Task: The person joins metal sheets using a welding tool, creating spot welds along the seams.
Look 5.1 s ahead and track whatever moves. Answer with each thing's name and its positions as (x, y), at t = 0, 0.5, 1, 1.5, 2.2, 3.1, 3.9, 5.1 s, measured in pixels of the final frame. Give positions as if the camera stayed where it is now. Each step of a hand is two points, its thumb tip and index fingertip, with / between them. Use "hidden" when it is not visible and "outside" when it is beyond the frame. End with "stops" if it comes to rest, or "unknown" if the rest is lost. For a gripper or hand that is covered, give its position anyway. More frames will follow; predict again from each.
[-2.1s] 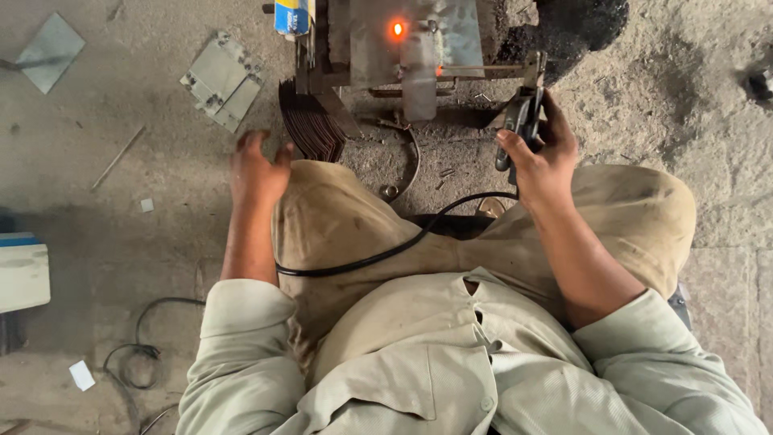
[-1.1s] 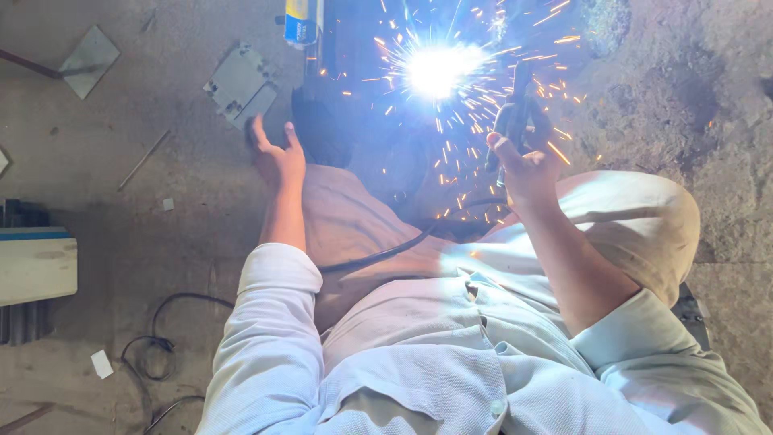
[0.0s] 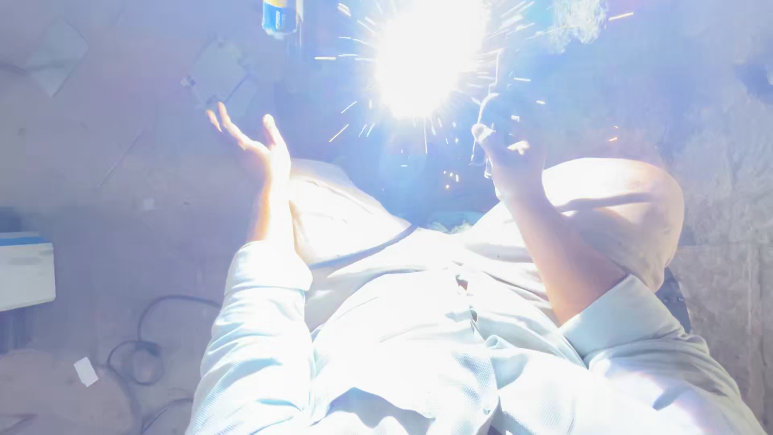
black welding electrode holder with cable: (495, 118) (495, 111) (493, 114) (545, 88) (526, 86) (518, 91) (521, 94) (527, 81)
left hand: (268, 119)/(217, 103) (268, 117)/(221, 105) (269, 118)/(220, 104) (360, 115)/(332, 103) (370, 138)/(352, 120) (373, 137)/(357, 120) (373, 137)/(357, 120) (391, 140)/(377, 125)
right hand: (479, 132)/(491, 113) (479, 129)/(498, 93) (475, 130)/(491, 97) (508, 102)/(567, 60) (499, 111)/(540, 58) (496, 119)/(534, 68) (495, 119)/(516, 80) (514, 103)/(557, 53)

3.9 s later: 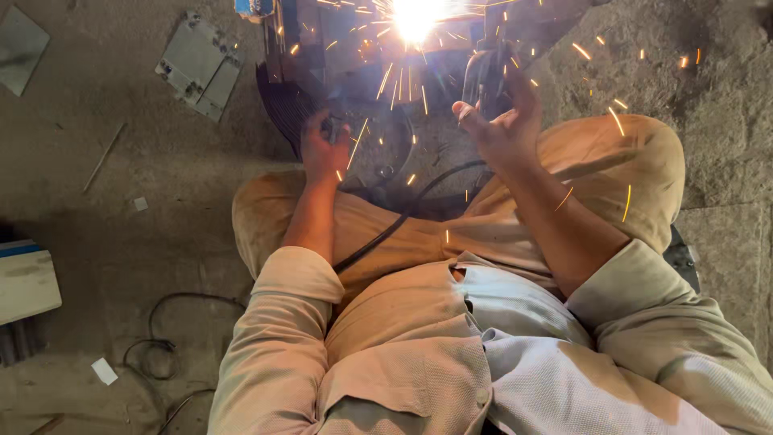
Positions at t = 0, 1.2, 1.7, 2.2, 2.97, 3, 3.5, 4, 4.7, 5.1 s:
black welding electrode holder with cable: (486, 75) (489, 61) (363, 104) (362, 89) (372, 94) (371, 92) (378, 93) (385, 97) (506, 2) outside
curved metal sheet with welded bracket: (393, 24) (393, 24) (393, 24) (393, 24) (393, 24) (393, 24) (393, 24) (393, 24) (393, 24) outside
left hand: (345, 126)/(326, 110) (363, 129)/(348, 113) (398, 153)/(394, 142) (401, 155)/(395, 137) (400, 152)/(395, 135) (400, 152)/(395, 135) (402, 151)/(395, 136) (405, 156)/(392, 134) (361, 98)/(391, 96) (370, 94)/(402, 100)
right hand: (460, 105)/(479, 60) (477, 88)/(520, 26) (381, 130)/(366, 93) (380, 119)/(368, 80) (384, 116)/(375, 77) (384, 115)/(375, 77) (389, 114)/(380, 73) (391, 118)/(385, 75) outside (500, 24)/outside

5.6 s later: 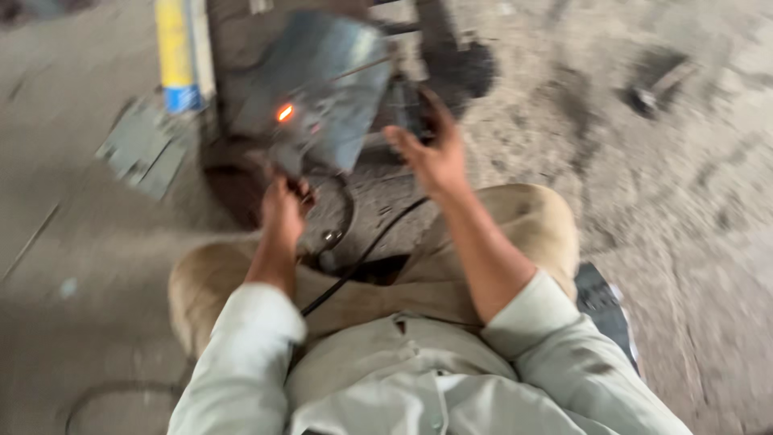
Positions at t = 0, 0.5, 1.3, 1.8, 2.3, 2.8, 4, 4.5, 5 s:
black welding electrode holder with cable: (411, 109) (375, 104) (371, 116) (373, 120) (377, 113) (376, 112) (381, 117) (381, 118) (410, 100)
curved metal sheet with welded bracket: (316, 91) (287, 97) (297, 112) (299, 118) (307, 109) (304, 106) (311, 110) stops
left hand: (277, 170)/(294, 178) (251, 137)/(271, 158) (272, 178)/(279, 174) (271, 176)/(276, 172) (271, 175)/(269, 172) (272, 170)/(275, 165) (272, 168)/(278, 165) (272, 167)/(280, 166) (270, 161)/(273, 156)
right hand: (388, 126)/(422, 88) (371, 134)/(399, 98) (368, 135)/(381, 108) (369, 136)/(387, 102) (369, 136)/(386, 108) (374, 136)/(387, 108) (371, 134)/(392, 98) (374, 139)/(393, 99) (402, 111)/(433, 73)

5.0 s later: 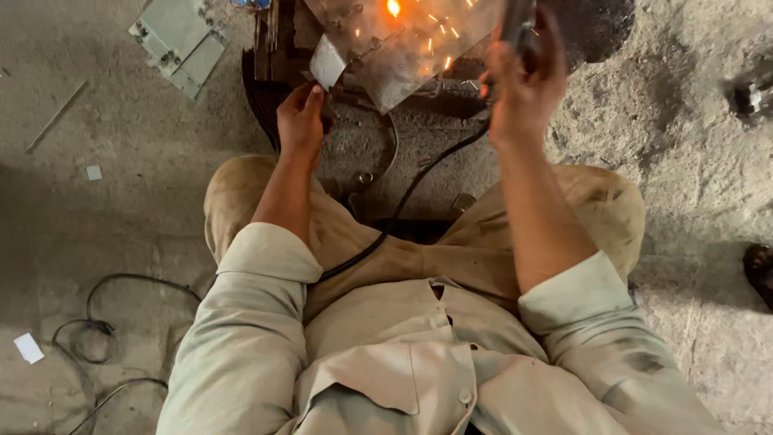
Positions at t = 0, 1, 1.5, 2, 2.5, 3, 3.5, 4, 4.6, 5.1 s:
black welding electrode holder with cable: (513, 36) (587, 257) (606, 313) (606, 313) (606, 313) (606, 313) (606, 313) hidden hidden hidden
curved metal sheet with welded bracket: (405, 27) (529, 58) outside outside outside outside outside outside hidden hidden
left hand: (317, 84)/(320, 80) (407, 21)/(407, 63) outside/(677, 220) outside/(757, 335) (598, 218)/(562, 233) (562, 194)/(530, 203) (550, 199)/(527, 204) (429, 131)/(425, 136) (159, 164)/(164, 165) (200, 179)/(203, 180)
right hand: (490, 50)/(533, 11) (604, 275)/(579, 271) (634, 296)/(621, 306) (683, 399)/(660, 363) outside/(612, 429) outside (544, 390)/(536, 390) (664, 315)/(666, 302) (480, 274)/(478, 261) (414, 243)/(412, 233)

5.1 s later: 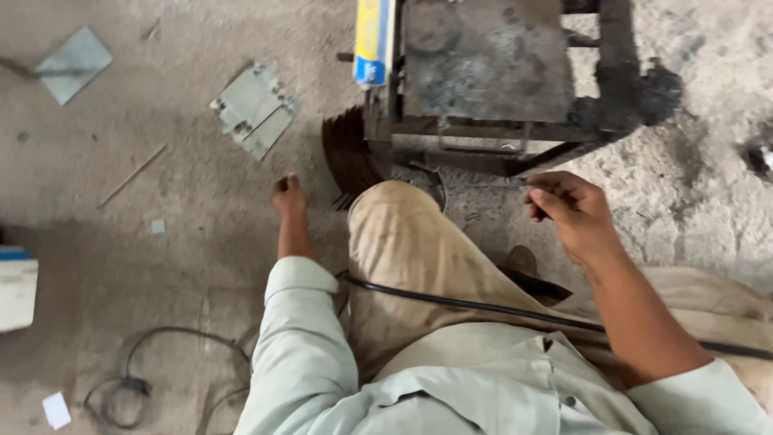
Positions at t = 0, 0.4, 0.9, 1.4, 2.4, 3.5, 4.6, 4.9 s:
plain curved metal sheet: hidden hidden hidden (286, 184) (378, 40) (472, 43) (465, 45) (471, 42)
left hand: (289, 174)/(287, 178) (329, 178)/(322, 183) (328, 200)/(315, 209) (281, 198)/(278, 208) (336, 71)/(345, 67) (434, 112)/(446, 82) (444, 122)/(449, 90) (468, 119)/(464, 91)
right hand: (538, 192)/(531, 186) (518, 181)/(515, 175) (507, 184)/(504, 182) (513, 188)/(509, 183) (592, 180)/(583, 172) (609, 148)/(602, 143) outside outside

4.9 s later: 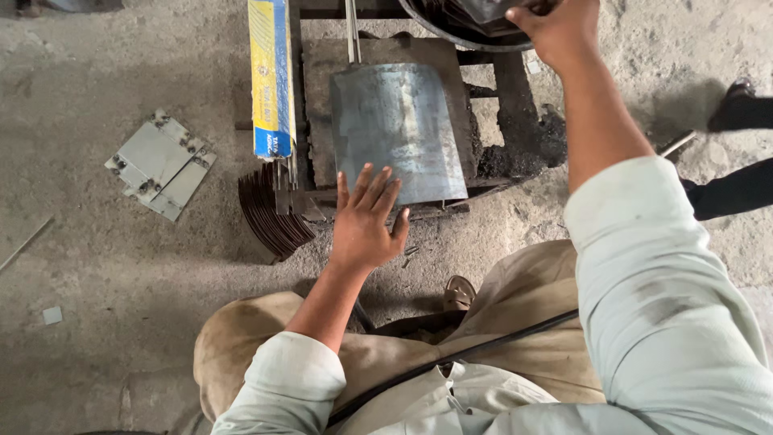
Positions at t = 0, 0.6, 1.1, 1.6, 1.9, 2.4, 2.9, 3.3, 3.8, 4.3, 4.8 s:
black welding electrode holder with cable: hidden hidden hidden hidden (714, 238) (619, 170) (534, 164) (527, 169) (551, 161) (502, 196) (504, 194)
bent metal strip bracket: (495, 10) (439, 185) (411, 182) (403, 179) (401, 181) (402, 182) (399, 182) (398, 182) stops
left hand: (401, 210)/(394, 182) (455, 224)/(461, 210) (406, 211)/(404, 200) (400, 203)/(396, 198) (397, 206)/(395, 199) (397, 208)/(392, 197) (395, 205)/(392, 194) (393, 206)/(389, 194) (393, 206)/(391, 196) stops
right hand: (513, 14)/(530, 7) (503, 202)/(491, 202) (655, 245)/(664, 236) (635, 283)/(611, 286) (728, 259)/(746, 242) (604, 194)/(624, 169) (503, 192)/(544, 157) (508, 206)/(543, 173) (520, 194)/(564, 165) (480, 225)/(515, 186) (479, 225)/(518, 185)

